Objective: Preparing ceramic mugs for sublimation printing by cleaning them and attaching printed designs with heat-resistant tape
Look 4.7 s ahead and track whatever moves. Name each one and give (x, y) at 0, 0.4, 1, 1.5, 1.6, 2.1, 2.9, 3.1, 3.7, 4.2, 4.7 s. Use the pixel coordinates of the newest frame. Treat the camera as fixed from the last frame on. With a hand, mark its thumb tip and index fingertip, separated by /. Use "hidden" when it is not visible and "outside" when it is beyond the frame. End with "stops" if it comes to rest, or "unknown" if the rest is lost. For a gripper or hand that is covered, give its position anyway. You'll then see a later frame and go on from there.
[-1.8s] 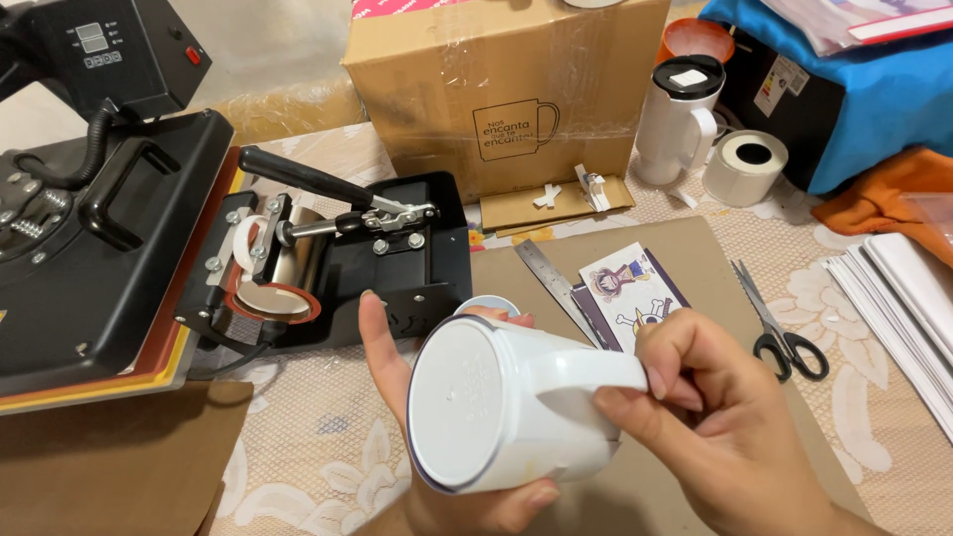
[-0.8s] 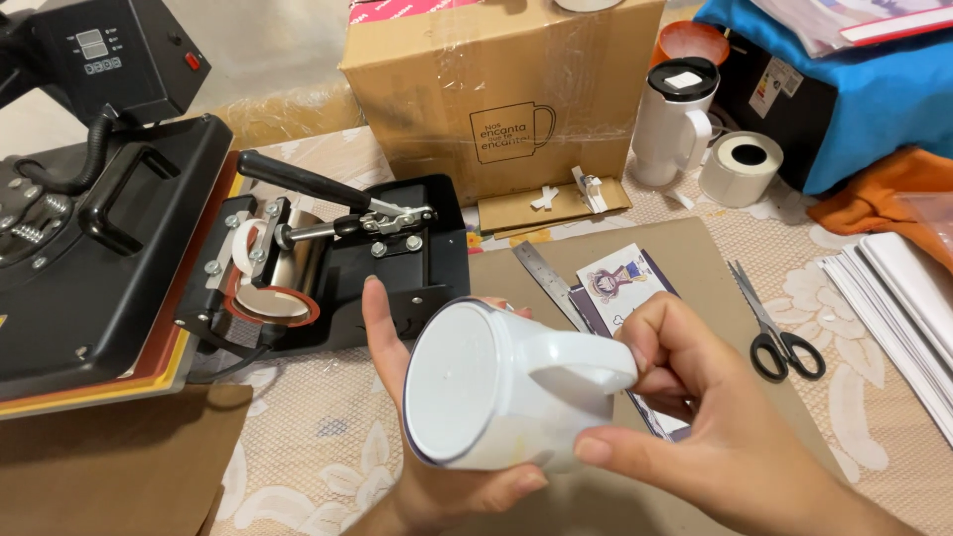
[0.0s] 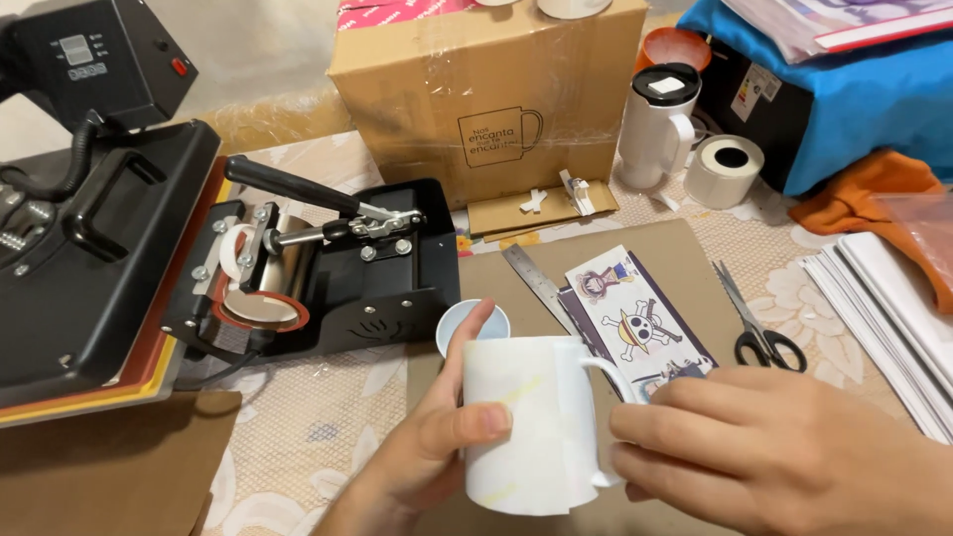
white mug wrapped in paper: (530, 424) (687, 296) (762, 221) stops
bunch of white tape scraps: (576, 192) (576, 192) (576, 192) (576, 192) (576, 192) (569, 179) (570, 189) (579, 180) (591, 348) (605, 365) (590, 354)
left hand: (501, 412)/(489, 311) (498, 388)/(531, 332) (573, 454)/(562, 455) (583, 468)/(571, 468) (581, 467)/(570, 468) (580, 454)/(570, 456) (581, 456)/(570, 459) (580, 456)/(571, 457) (570, 428)/(531, 336) (573, 383)/(577, 356) (586, 400)/(583, 332)
right hand: (645, 489)/(623, 452) (766, 321)/(749, 361) (804, 236)/(780, 251) (700, 239)/(718, 208) (655, 232)/(664, 211) (554, 196)/(548, 199) (570, 195)/(583, 188) (578, 191)/(581, 184) (593, 372)/(584, 329) (616, 382)/(604, 355) (606, 361)/(594, 335)

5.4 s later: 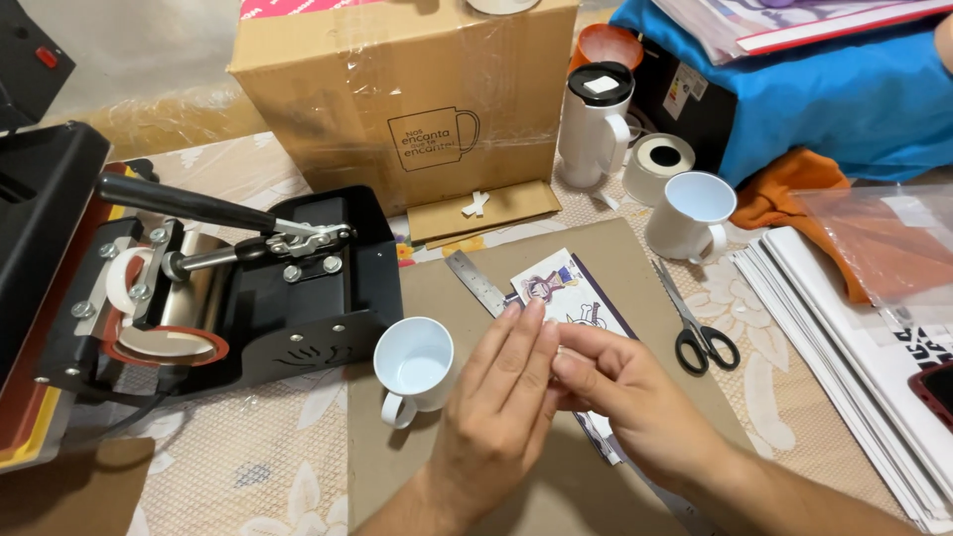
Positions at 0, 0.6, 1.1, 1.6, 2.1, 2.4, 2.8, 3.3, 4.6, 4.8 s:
strip of white tape: (475, 204) (475, 204) (475, 204) (475, 204) (475, 204) (473, 219) (479, 210) (549, 288) (519, 408) (517, 417)
left hand: (557, 379)/(547, 328) (593, 466)/(568, 384) (487, 486)/(477, 458) (481, 469)/(481, 446) (511, 461)/(510, 450) (502, 469)/(500, 466) (503, 468)/(499, 471) (503, 477)/(504, 468) (521, 428)/(541, 388) (506, 427)/(530, 387)
right hand: (556, 364)/(520, 326) (706, 312)/(674, 302) outside outside (776, 137)/(788, 133) (475, 232)/(477, 214) (487, 217)/(491, 224) (539, 291)/(565, 309) (698, 354)/(702, 328) (698, 356)/(702, 324)

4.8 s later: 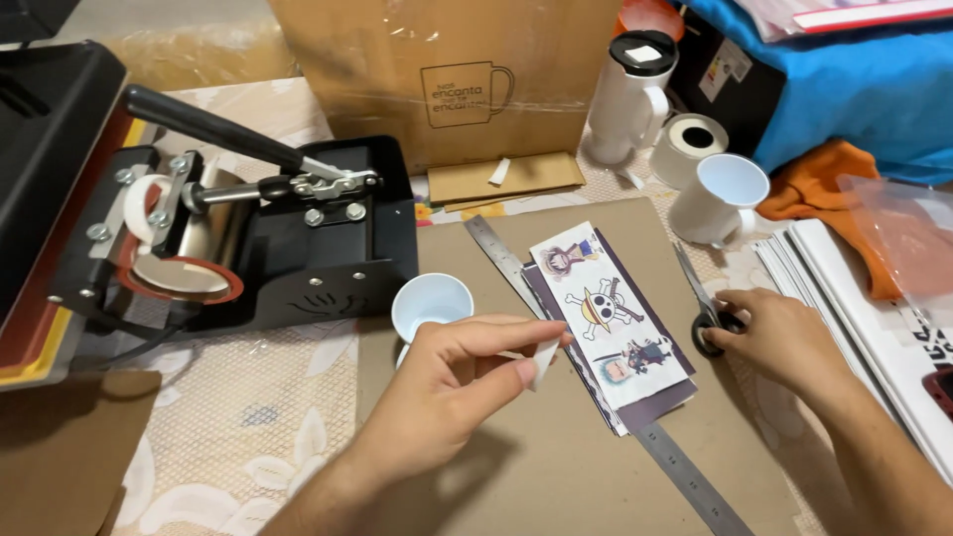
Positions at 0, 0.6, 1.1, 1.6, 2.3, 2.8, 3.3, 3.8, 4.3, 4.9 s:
strip of white tape: (543, 362) (549, 373) (546, 379) (598, 385) (576, 411) (568, 404) (629, 346) (877, 200) (709, 281) (594, 256)
white tape backing strip: hidden hidden hidden hidden hidden hidden (556, 352) (656, 202) (654, 214) (654, 214)
black-handled scissors: (706, 305) (768, 453) (708, 320) (674, 323) (652, 343) (664, 425) (759, 343) outside (847, 232) (735, 383)
left hand: (535, 368)/(561, 333) (539, 393)/(559, 342) (525, 401)/(540, 305) (550, 383)/(558, 365) (569, 420)/(574, 421) (563, 404)/(566, 414) (540, 358)/(539, 367) (634, 188)/(642, 197) (674, 231)/(689, 259) (546, 265)/(556, 267)
right hand: (710, 334)/(716, 305) (738, 488)/(717, 443) (639, 422)/(690, 388) (618, 361)/(657, 343) (588, 389)/(634, 364) (584, 412)/(617, 415) (720, 368)/(712, 353) outside (783, 276)/(825, 246) (692, 454)/(690, 399)

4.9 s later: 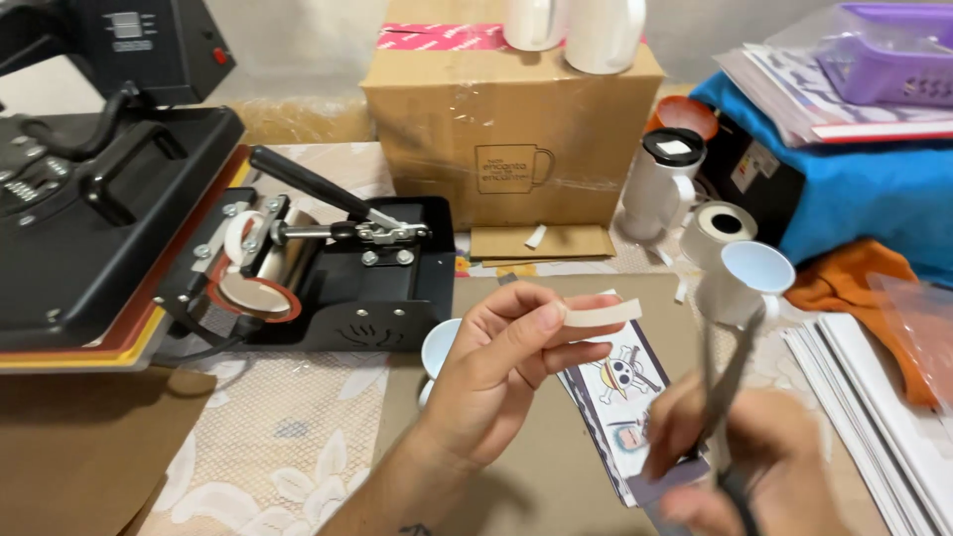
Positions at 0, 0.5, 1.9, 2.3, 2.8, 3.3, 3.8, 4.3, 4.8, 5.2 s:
white ceramic mug: (441, 351) (441, 351) (441, 351) (441, 351) (441, 351) (441, 351) (452, 361) (452, 370) (479, 398) (484, 411)
strip of white tape: (602, 314) (598, 323) (585, 308) (560, 296) (499, 248) (388, 330) (382, 353) (379, 367) (414, 391) (412, 411)
short piece of white tape: hidden hidden hidden (610, 304) (549, 310) (482, 325) (433, 336) (396, 345) (428, 373) (419, 376)
black-handled scissors: (716, 439) (616, 437) (616, 422) (624, 424) (586, 443) (771, 395) (765, 398) stops
pirate cartoon print sheet: (621, 374) (621, 374) (621, 374) (621, 374) (621, 374) (621, 374) (616, 372) (607, 352) (616, 327) (730, 324)
purple football crest print sheet: hidden hidden hidden hidden hidden hidden hidden (565, 307) (576, 311) (623, 336)
left hand: (556, 315)/(566, 318) (552, 321)/(557, 328) (540, 311)/(544, 309) (551, 325)/(539, 299) (533, 313)/(489, 257) (451, 402)/(385, 341) (430, 408)/(383, 359) (437, 422)/(380, 376) (469, 458)/(413, 405) (484, 455)/(426, 409)
right hand: (667, 495)/(678, 453) (566, 493)/(588, 460) (570, 472)/(584, 435) (574, 471)/(585, 434) (562, 493)/(575, 451) (775, 425)/(768, 381) (600, 334)/(589, 299) (619, 283)/(628, 283) (710, 301)/(705, 295) (816, 280)/(803, 278)

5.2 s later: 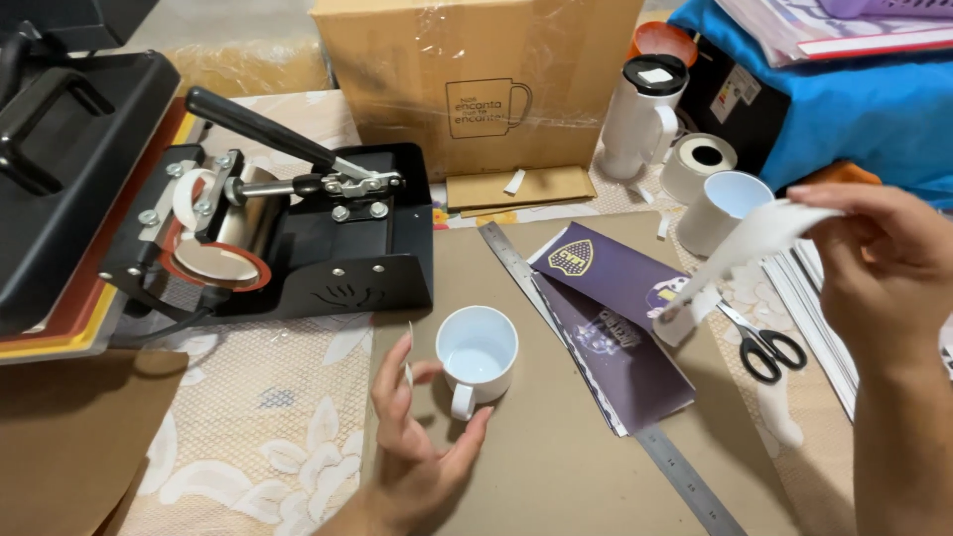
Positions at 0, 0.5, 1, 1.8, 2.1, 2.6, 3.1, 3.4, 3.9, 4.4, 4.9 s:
white ceramic mug: (476, 354) (476, 354) (476, 354) (476, 354) (476, 354) (473, 360) (472, 357) (477, 366) (496, 391) (499, 404) (494, 390)
strip of white tape: (408, 372) (501, 256) (591, 142) (277, 221) (322, 283) (357, 326) (356, 327) (380, 362) (443, 454) (446, 470) (443, 389)
short piece of white tape: (411, 335) hidden hidden (376, 210) (381, 276) (406, 319) (404, 320) (423, 299) hidden hidden hidden
pirate cartoon print sheet: (730, 256) (825, 208) (882, 147) (505, 262) (462, 305) (449, 321) (442, 319) (432, 336) (486, 344) (492, 357) (487, 346)
purple football crest print sheet: (618, 277) (608, 278) (601, 262) (599, 307) stops
left hand: (485, 409)/(423, 369) (602, 330)/(607, 182) (592, 284)/(592, 163) (402, 297)/(287, 239) (408, 351)/(326, 293) (434, 400)/(358, 336) (448, 421)/(361, 337) (505, 440)/(367, 377) (503, 442)/(454, 433) (494, 456)/(479, 369) (501, 434)/(435, 377)
right hand: (816, 204)/(805, 202) (880, 114)/(886, 114) outside (606, 307)/(605, 294) (561, 355)/(563, 360) (509, 417)/(519, 392) (498, 379)/(512, 372) (521, 392)/(518, 381) (516, 441)/(513, 430) (534, 442)/(546, 446) (518, 449)/(514, 444)

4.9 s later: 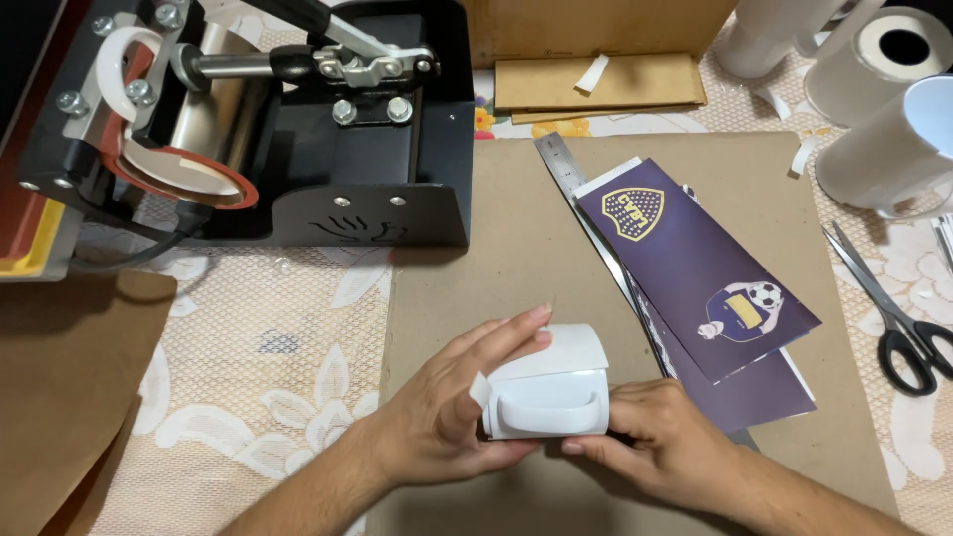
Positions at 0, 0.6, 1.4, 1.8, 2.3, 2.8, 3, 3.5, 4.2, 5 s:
white ceramic mug: (546, 384) (548, 388) (559, 407) (559, 405) (554, 386) (554, 389) (551, 388) (556, 391) (555, 375) (548, 366)
strip of white tape: (479, 390) (461, 407) (470, 407) (468, 409) (443, 353) (449, 371) (450, 383) (474, 422) (449, 360) (460, 338)
pirate cartoon print sheet: (554, 350) (552, 362) (556, 380) (557, 379) (552, 352) (555, 358) (554, 360) (558, 367) (562, 337) (556, 327)
left hand: (549, 437)/(473, 408) (545, 444)/(463, 424) (548, 458)/(463, 437) (551, 456)/(464, 429) (546, 439)/(437, 374) (545, 450)/(441, 385) (543, 447)/(443, 392) (553, 451)/(464, 433) (547, 431)/(442, 378) (546, 421)/(448, 355)
right hand: (567, 449)/(561, 438) (573, 457)/(559, 436) (631, 383)/(588, 354) (623, 376)/(590, 351) (570, 448)/(572, 435) (571, 456)/(566, 445) (650, 388)/(625, 383) (605, 366)/(577, 346) (580, 438)/(580, 422) (612, 423)/(600, 389)

